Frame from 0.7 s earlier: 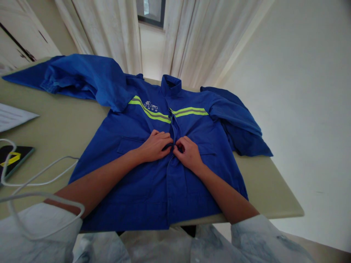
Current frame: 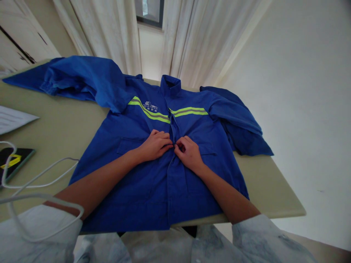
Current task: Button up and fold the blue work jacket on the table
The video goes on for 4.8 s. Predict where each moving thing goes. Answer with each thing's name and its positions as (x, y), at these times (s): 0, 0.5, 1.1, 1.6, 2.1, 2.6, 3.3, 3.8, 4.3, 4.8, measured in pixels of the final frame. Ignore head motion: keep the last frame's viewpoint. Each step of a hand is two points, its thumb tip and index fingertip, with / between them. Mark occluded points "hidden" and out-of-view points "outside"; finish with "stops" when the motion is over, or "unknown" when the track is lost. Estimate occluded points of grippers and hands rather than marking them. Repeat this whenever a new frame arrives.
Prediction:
left hand: (172, 146)/(170, 148) (173, 145)/(170, 148) (175, 141)/(171, 146) (167, 141)/(166, 141) (168, 147)/(165, 147) (164, 159)/(165, 158) (169, 152)/(167, 154) (173, 155)/(170, 153) (169, 160)/(169, 157) (170, 160)/(170, 158)
right hand: (176, 146)/(177, 147) (176, 146)/(175, 145) (176, 147)/(175, 146) (180, 154)/(172, 153) (170, 163)/(171, 158) (178, 156)/(174, 157) (177, 154)/(175, 154) (179, 152)/(178, 150) (176, 156)/(177, 155) (177, 157)/(176, 156)

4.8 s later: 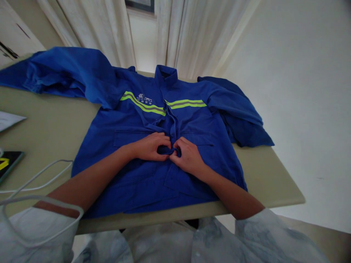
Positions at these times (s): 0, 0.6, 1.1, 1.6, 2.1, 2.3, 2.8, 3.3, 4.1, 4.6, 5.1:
left hand: (168, 156)/(168, 153) (168, 155)/(170, 153) (167, 156)/(169, 154) (169, 155)/(166, 155) (172, 158)/(173, 150) (172, 157)/(174, 149) (171, 157)/(171, 149) (170, 155)/(169, 153) (170, 156)/(165, 155) (171, 159)/(165, 156) (148, 157)/(150, 135)
right hand: (175, 152)/(174, 151) (176, 153)/(176, 152) (175, 155)/(174, 154) (175, 155)/(176, 153) (176, 154)/(177, 153) (176, 153)/(178, 151) (176, 153)/(176, 151) (175, 152)/(175, 150) (173, 151)/(174, 152) (169, 155)/(171, 155) (188, 173)/(183, 155)

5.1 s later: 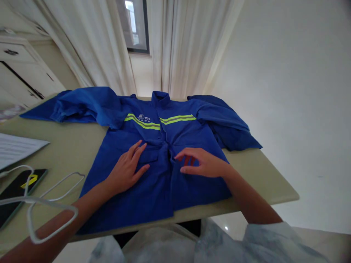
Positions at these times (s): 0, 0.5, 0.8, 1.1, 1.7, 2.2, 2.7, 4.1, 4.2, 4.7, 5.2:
blue work jacket with reflective stripes: (165, 145) (163, 148) (162, 141) (163, 137) stops
left hand: (148, 166)/(149, 147) (145, 165)/(144, 156) (159, 140)/(159, 132) (156, 136)/(158, 130) (163, 165)/(165, 162) (162, 162)/(165, 161) (163, 162)/(165, 163) (162, 161)/(165, 162) (162, 161)/(165, 162) (163, 162)/(164, 162) (164, 165)/(169, 162)
right hand: (180, 173)/(175, 160) (171, 182)/(170, 164) (158, 155)/(159, 141) (160, 148)/(164, 138) (176, 158)/(173, 152) (172, 168)/(170, 163) (166, 161)/(167, 162) (170, 163)/(171, 161) (170, 162)/(171, 161) (171, 161)/(171, 161) (172, 159)/(172, 159)

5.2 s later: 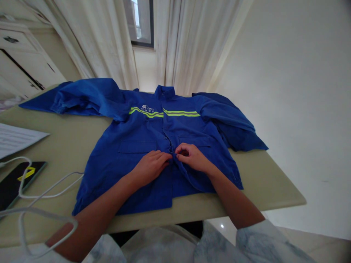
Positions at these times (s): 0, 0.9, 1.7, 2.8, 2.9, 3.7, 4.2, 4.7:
blue work jacket with reflective stripes: (166, 134) (167, 135) (167, 141) (165, 136) (165, 136) (157, 140) (159, 140) (162, 133)
left hand: (167, 163)/(172, 160) (168, 163)/(170, 163) (165, 175)/(166, 158) (162, 116)/(159, 111) (162, 116)/(159, 111) (165, 98)/(161, 91) (163, 93)/(155, 86) unknown
right hand: (176, 157)/(176, 156) (180, 158)/(179, 156) (172, 160)/(169, 145) (173, 197)/(172, 188) (173, 196)/(173, 190) unknown

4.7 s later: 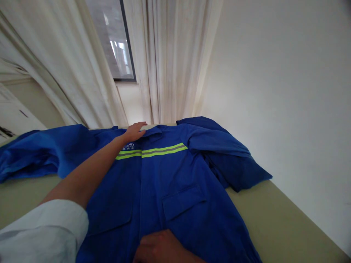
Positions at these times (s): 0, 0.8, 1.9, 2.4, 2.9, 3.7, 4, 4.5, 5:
blue work jacket with reflective stripes: (143, 180) (141, 201) (140, 194) (140, 196) stops
right hand: outside (159, 245)/(154, 238) (157, 235)/(158, 237) (156, 233)/(156, 235) (156, 235)/(154, 236) (151, 233)/(153, 238) (149, 237)/(149, 233) (150, 235)/(149, 236) (150, 237)/(145, 237)

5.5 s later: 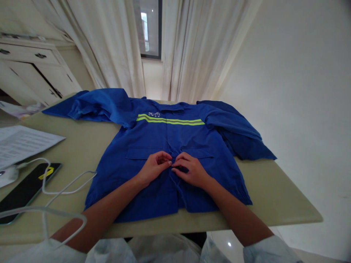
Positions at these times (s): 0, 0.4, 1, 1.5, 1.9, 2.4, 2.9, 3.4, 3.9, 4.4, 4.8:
left hand: (173, 163)/(171, 160) (168, 158)/(170, 152) (167, 146)/(168, 143) (170, 149)/(170, 149) (169, 147)/(170, 148) stops
right hand: (174, 168)/(173, 168) (173, 163)/(174, 161) (179, 150)/(177, 146) (176, 148)/(174, 146) (175, 147)/(175, 147) (176, 146)/(175, 145) (176, 147)/(175, 146) (175, 148)/(173, 147) (176, 145)/(172, 147) (174, 148)/(172, 147) (174, 148)/(173, 147)

